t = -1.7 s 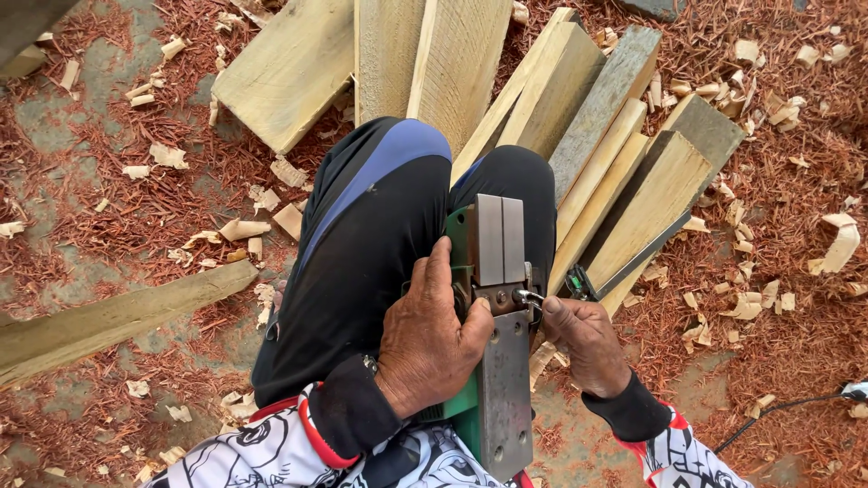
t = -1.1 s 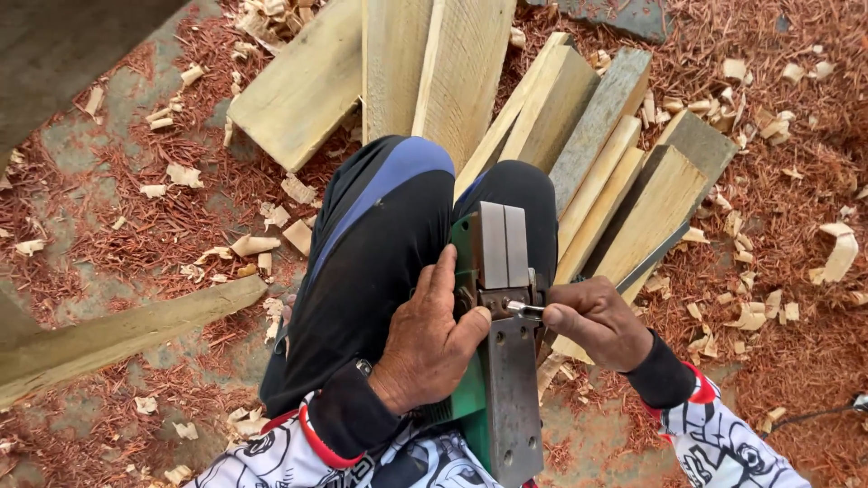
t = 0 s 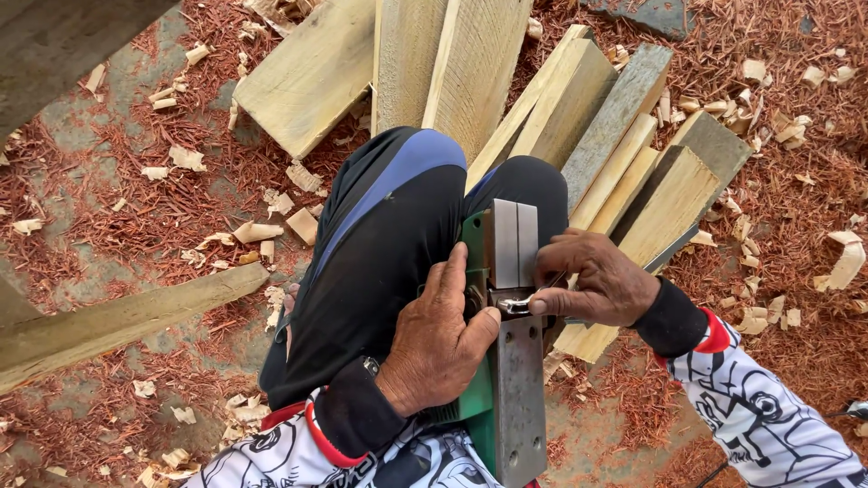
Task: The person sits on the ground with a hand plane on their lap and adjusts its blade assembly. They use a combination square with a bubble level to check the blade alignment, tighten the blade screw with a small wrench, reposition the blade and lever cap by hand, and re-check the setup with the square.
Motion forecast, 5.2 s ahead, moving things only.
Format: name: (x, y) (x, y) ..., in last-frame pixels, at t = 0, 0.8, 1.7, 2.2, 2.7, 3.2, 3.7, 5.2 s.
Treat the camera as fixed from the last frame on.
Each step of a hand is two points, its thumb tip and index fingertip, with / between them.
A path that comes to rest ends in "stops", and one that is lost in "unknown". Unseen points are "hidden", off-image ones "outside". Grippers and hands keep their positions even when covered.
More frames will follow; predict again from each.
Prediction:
green electric hand planer: (510, 342) (503, 346) (502, 343) (504, 342) (502, 341) (502, 341) (504, 342) (463, 338)
left hand: (490, 314)/(452, 247) (481, 319)/(453, 246) (480, 323)/(455, 249) (481, 323)/(455, 249) (483, 321)/(455, 248) (480, 317)/(454, 249) (481, 317)/(455, 250) (433, 292)/(444, 228)
right hand: (535, 311)/(555, 293) (539, 316)/(532, 341) (544, 307)/(547, 330) (535, 313)/(546, 320) (533, 308)/(554, 317) (532, 317)/(550, 321) (532, 314)/(550, 330) (529, 288)/(517, 259)

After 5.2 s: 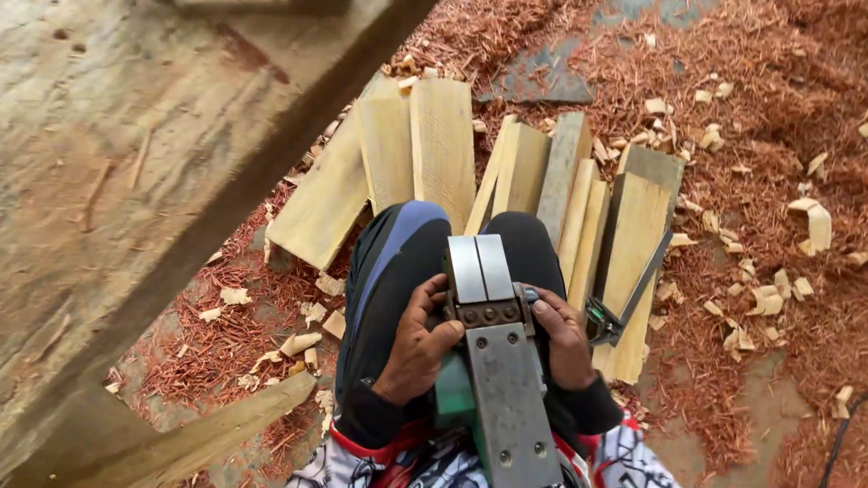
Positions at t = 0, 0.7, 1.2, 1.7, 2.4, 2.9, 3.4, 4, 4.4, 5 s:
green electric hand planer: (495, 363) (542, 384) (549, 374) (551, 366) (540, 360) (551, 335) (525, 328) (537, 336) stops
combination square with bubble level: (618, 317) (618, 317) (618, 317) (618, 317) (618, 317) (633, 310) (668, 299) (628, 354) stops
left hand: (458, 326)/(452, 279) (508, 327)/(510, 297) (517, 318)/(512, 296) (509, 300)/(514, 293) (497, 308)/(504, 289) (509, 338)/(499, 281) (476, 307)/(486, 265) (497, 311)/(491, 275) (498, 322)/(496, 283) (494, 315)/(497, 280)
right hand: (533, 306)/(518, 290) (596, 337)/(579, 320) (596, 314)/(580, 329) (590, 315)/(577, 322) (614, 296)/(591, 303) (601, 328)/(607, 306) (668, 296)/(674, 288) (656, 307)/(661, 301) (655, 324)/(661, 316) (656, 327)/(668, 321)

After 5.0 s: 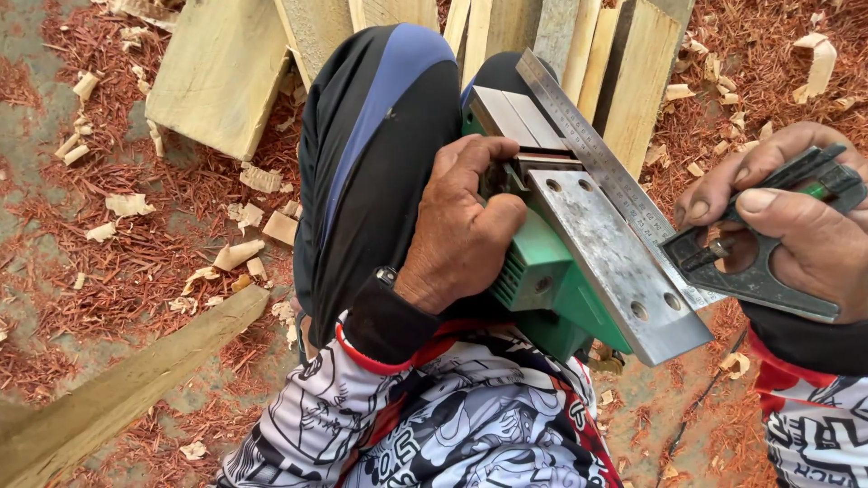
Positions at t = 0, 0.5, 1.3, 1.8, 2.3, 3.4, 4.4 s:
green electric hand planer: (570, 225) (560, 218) (540, 208) (537, 208) (533, 212) (531, 210) (516, 229)
combination square with bubble level: (705, 247) (687, 241) (661, 225) (649, 221) (654, 229) (651, 227) (647, 158)
left hand: (510, 201)/(508, 149) (490, 193)/(491, 144) (477, 174)/(481, 132) (477, 174)/(481, 132) (479, 176)/(483, 136) (474, 176)/(481, 136) (446, 199)/(469, 149)
right hand: (746, 200)/(766, 190) (728, 180)/(738, 160) (715, 155)/(718, 153) (697, 170)/(703, 169) (711, 172)/(716, 171) (698, 172)/(707, 169) (657, 151)/(665, 148)

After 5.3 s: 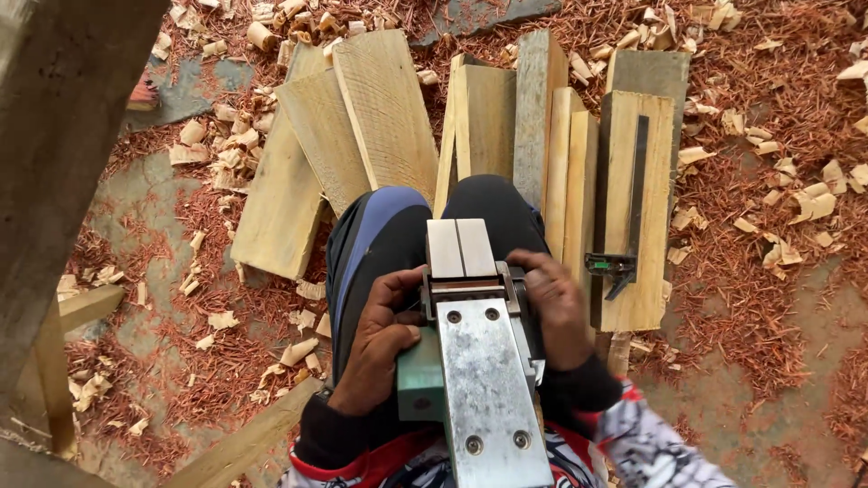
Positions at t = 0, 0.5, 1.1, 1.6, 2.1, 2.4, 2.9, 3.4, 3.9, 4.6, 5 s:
green electric hand planer: (475, 348) (471, 387) (482, 369) stops
left hand: (409, 333)/(423, 274) (401, 380)/(413, 316) (411, 341)/(412, 287) (453, 304)/(448, 299) (452, 311)/(446, 308) (452, 310)/(442, 309) (454, 309)/(439, 311) (446, 310)/(440, 311) (449, 312)/(441, 312) (452, 312)/(446, 307) (424, 310)/(417, 294)
right hand: (541, 269)/(521, 254) (523, 324)/(508, 307) (526, 299)/(511, 289) (521, 305)/(509, 291) (483, 310)/(491, 300) (468, 311)/(486, 307) (482, 321)/(477, 306) (495, 308)/(504, 304) (494, 312)/(496, 307) (527, 267)/(524, 278) (526, 303)/(518, 312)

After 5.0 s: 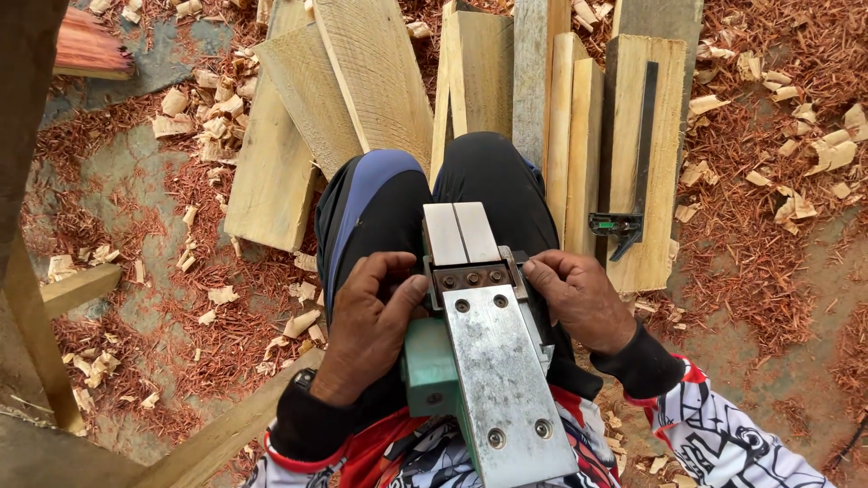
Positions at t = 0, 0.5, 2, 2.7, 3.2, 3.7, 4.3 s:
green electric hand planer: (483, 336) (486, 335) (478, 330) (473, 359) (453, 362) (443, 359) (436, 356)
combination square with bubble level: (629, 217) (629, 217) (633, 198) (620, 362) (601, 367) (614, 356) (637, 354)
left hand: (420, 277)/(413, 261) (424, 283)/(418, 262) (416, 442)/(429, 262) (442, 433)/(418, 282) (436, 432)/(414, 282) (432, 432)/(410, 285) (429, 432)/(409, 286)
right hand: (528, 267)/(519, 276) (532, 278)/(523, 274) (617, 233)/(617, 205) (656, 329)/(664, 322) (627, 338)/(626, 327) (639, 327)/(649, 327) (666, 324)/(674, 327)

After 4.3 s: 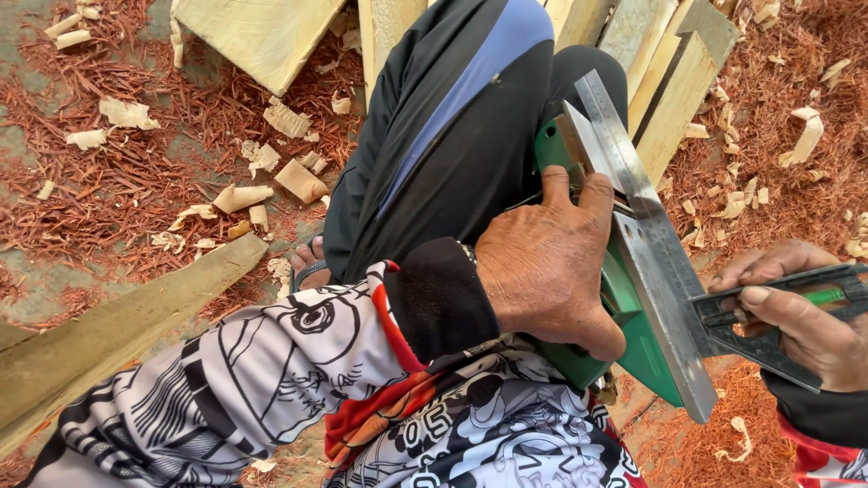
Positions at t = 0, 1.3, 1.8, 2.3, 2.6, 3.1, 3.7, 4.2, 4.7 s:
green electric hand planer: (627, 264) (624, 259) (617, 247) (640, 234) stops
combination square with bubble level: (726, 312) (722, 316) (711, 225) (655, 204) (847, 169) stops
left hand: (597, 346)/(580, 181) (597, 345)/(583, 178) (559, 325)/(567, 150) (587, 306)/(594, 148) (620, 297)/(597, 157) (605, 297)/(610, 164) (611, 296)/(602, 167) stops
right hand: (757, 292)/(765, 295) (759, 292)/(769, 293) (712, 225)/(715, 225) (615, 223)/(631, 207) (712, 177)/(684, 184) (689, 187)/(651, 195) (704, 190)/(658, 189) (700, 192)/(655, 191) (670, 181)/(652, 172)

